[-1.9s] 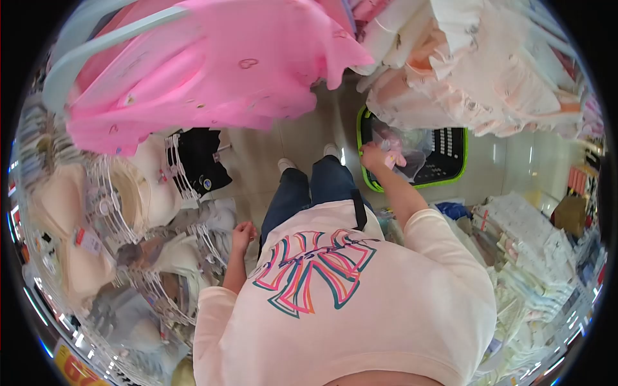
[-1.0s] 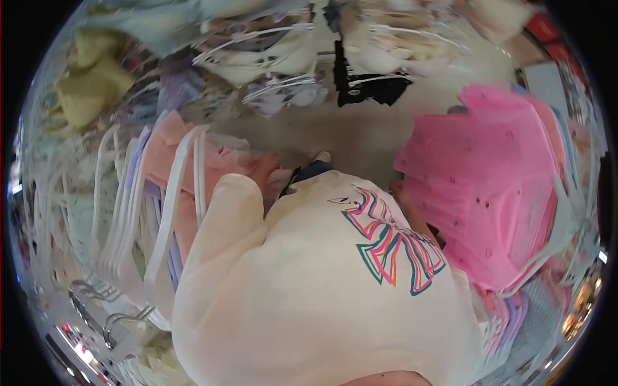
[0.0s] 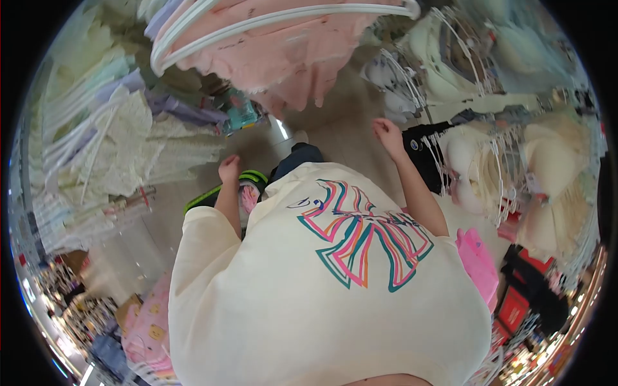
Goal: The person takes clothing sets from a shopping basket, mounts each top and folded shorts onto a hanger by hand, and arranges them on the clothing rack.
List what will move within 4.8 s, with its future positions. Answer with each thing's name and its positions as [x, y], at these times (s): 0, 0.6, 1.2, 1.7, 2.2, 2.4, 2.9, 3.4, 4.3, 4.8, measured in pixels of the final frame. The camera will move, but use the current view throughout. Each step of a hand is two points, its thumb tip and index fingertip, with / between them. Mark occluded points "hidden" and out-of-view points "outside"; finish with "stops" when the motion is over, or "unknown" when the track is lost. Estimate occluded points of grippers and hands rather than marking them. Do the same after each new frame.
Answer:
peach ruffled pajama set on hanger: [239, 311] [239, 311] [239, 311] [243, 325] [230, 323] [234, 315] [229, 230] [221, 185] [265, 73] [289, 50]
white plastic hanger: [280, 14] [280, 14] [280, 14] [280, 14] [280, 14] [280, 14] outside [261, 9] [515, 4] [501, 84]
white plastic hanger: [280, 10] [280, 10] [280, 10] [280, 10] [280, 10] [280, 10] outside [262, 2] [519, 0] [505, 80]
left hand: [237, 158]/[235, 156] [220, 177]/[222, 176] [204, 339]/[206, 347] [235, 384]/outside outside outside [182, 286]/[179, 291] [157, 239]/[148, 241] [133, 68]/[128, 76] outside
right hand: [375, 126]/[373, 121] [269, 44]/[268, 29] [259, 62]/[248, 59] [270, 76]/[264, 80] [292, 70]/[283, 73] [296, 72]/[288, 76] outside outside unknown

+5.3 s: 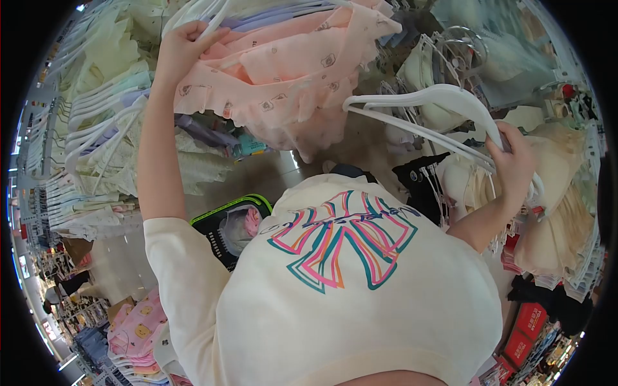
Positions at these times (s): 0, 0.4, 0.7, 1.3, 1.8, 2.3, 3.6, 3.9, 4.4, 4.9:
white plastic hanger: [444, 111] [429, 115] [377, 75] [280, 20] [262, 35] [275, 19] stops
white plastic hanger: [446, 105] [431, 109] [376, 68] [278, 13] [260, 30] [269, 13] stops
pink rabbit-print top: [253, 221] [253, 221] [253, 221] [253, 221] [253, 221] [253, 221] [276, 220] [248, 227] [201, 243] [197, 183]
left hand: [223, 34]/[214, 38] [223, 35]/[212, 36] [223, 50]/[201, 28] [194, 88]/[203, 80] [187, 101]/[175, 93] [264, 241]/[257, 243] [286, 221]/[282, 223] [251, 234]/[254, 234] [196, 250]/[199, 242] [196, 195]/[194, 181]
right hand: [492, 140]/[498, 125] [473, 130]/[478, 115] [441, 73]/[441, 62] [326, 3]/outside outside [306, 150]/[302, 150] [287, 172]/[285, 172] [271, 174]/[269, 174] [233, 205]/[218, 199] [248, 194]/[226, 159]

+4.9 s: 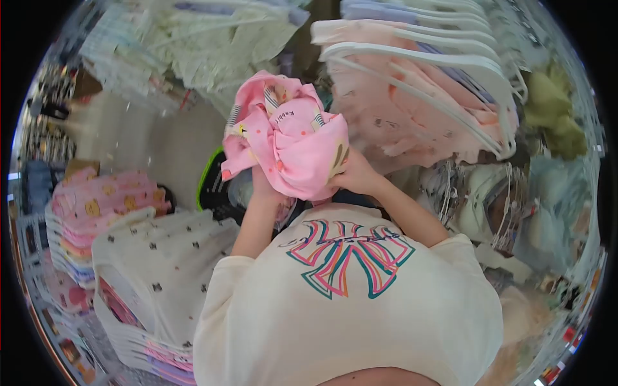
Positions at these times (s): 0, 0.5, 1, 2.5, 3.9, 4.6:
pink rabbit-print top: [287, 138] [402, 147] [397, 155] [425, 172] [376, 181] [379, 183]
left hand: [275, 146]/[277, 129] [347, 116]/[354, 106] [390, 164]/[391, 141] [323, 135]/[323, 132] [307, 159]/[288, 143] [308, 134]/[301, 138]
right hand: [321, 184]/[323, 137] [459, 186]/[458, 183] [427, 189]/[443, 167] [511, 173]/[508, 164] [461, 189]/[458, 171] [457, 199]/[457, 192]

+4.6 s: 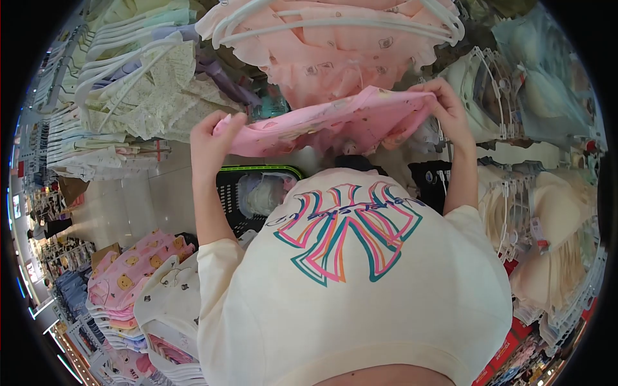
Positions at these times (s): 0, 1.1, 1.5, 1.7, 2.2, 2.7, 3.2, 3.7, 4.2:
white plastic hanger: [338, 14] [338, 14] [338, 14] [325, 35] [332, 3] outside [402, 67] [421, 84] [352, 93]
pink rabbit-print top: [328, 124] [334, 118] [307, 140] [237, 148] [173, 183] [176, 173] [256, 121] [316, 122] [311, 130]
left hand: [237, 118]/[237, 125] [218, 101]/[225, 91] [251, 128]/[242, 131] [181, 117]/[177, 117] [112, 180]/[110, 182] [116, 175]/[119, 167] [233, 102]/[234, 93] [265, 106]/[264, 79] [303, 131]/[297, 104]
right hand: [423, 98]/[420, 91] [425, 131]/[424, 123] [421, 9]/outside outside outside outside [454, 75]/[461, 67] [469, 95]/[477, 89] [390, 93]/[390, 77]

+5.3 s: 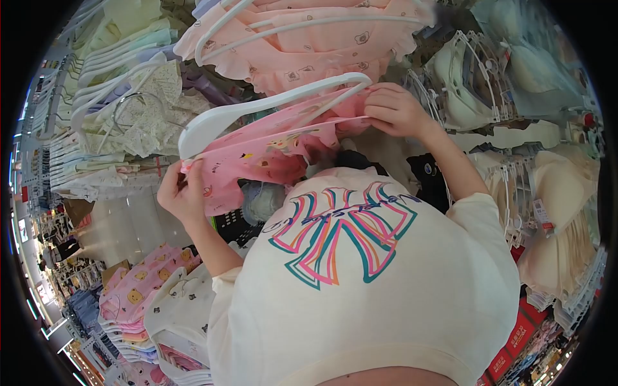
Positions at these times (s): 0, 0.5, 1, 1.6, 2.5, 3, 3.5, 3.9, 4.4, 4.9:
white plastic hanger: [251, 114] [238, 136] [246, 126] [242, 120] [243, 119] [286, 105] [320, 101] [316, 65] outside outside
pink rabbit-print top: [275, 150] [263, 160] [268, 157] [267, 156] [276, 145] [291, 144] [308, 135] [313, 113] [323, 70] [324, 64]
left hand: [196, 160]/[187, 160] [158, 179]/[158, 175] [172, 170]/[166, 168] [174, 167]/[161, 160] [194, 167]/[183, 156] [230, 159]/[219, 143] [250, 144]/[242, 132] [239, 114]/[231, 105] [250, 19]/[235, 16] [190, 80]/[183, 73]
right hand: [370, 118]/[370, 112] [374, 133]/[372, 127] [386, 128]/[380, 121] [402, 120]/[392, 114] [350, 99]/[342, 75] [328, 115]/[326, 97] [369, 105]/[370, 87] [428, 77]/[431, 60] [433, 11]/[435, 1] [422, 9]/outside

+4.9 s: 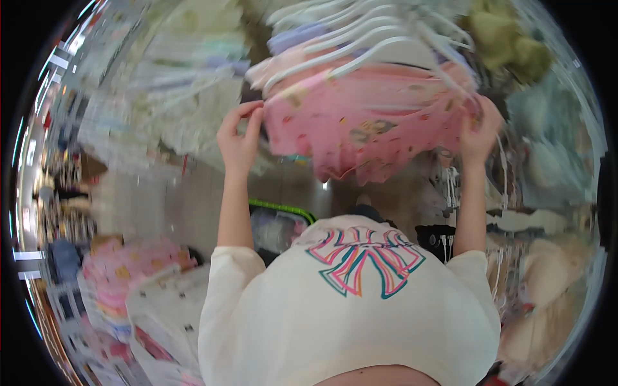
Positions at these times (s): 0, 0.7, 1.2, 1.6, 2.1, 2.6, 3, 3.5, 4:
white plastic hanger: [396, 56] [380, 57] stops
pink rabbit-print top: [367, 125] [368, 113] stops
pink rabbit-print shorts: [297, 230] [297, 230] [296, 234] [283, 231] [235, 223] [251, 195] [318, 179] [387, 184] [418, 171]
blue-gray clothes clip: hidden hidden hidden hidden hidden [306, 158] [380, 146] [410, 169] [444, 174]
left hand: [259, 111]/[255, 102] [287, 234]/[290, 237] [309, 228]/[308, 234] [281, 237]/[281, 243] [198, 201]/[207, 217] [175, 175]/[194, 201] [250, 189]/[276, 171] [371, 175]/[374, 159] [391, 153]/[387, 139]
right hand: [464, 107]/[477, 95] [294, 213]/[288, 213] [314, 194]/[311, 193] [296, 187]/[293, 184] [309, 216]/[297, 201] [297, 182]/[290, 164] [357, 188]/[343, 159] [403, 197]/[398, 166] [445, 158]/[443, 139]

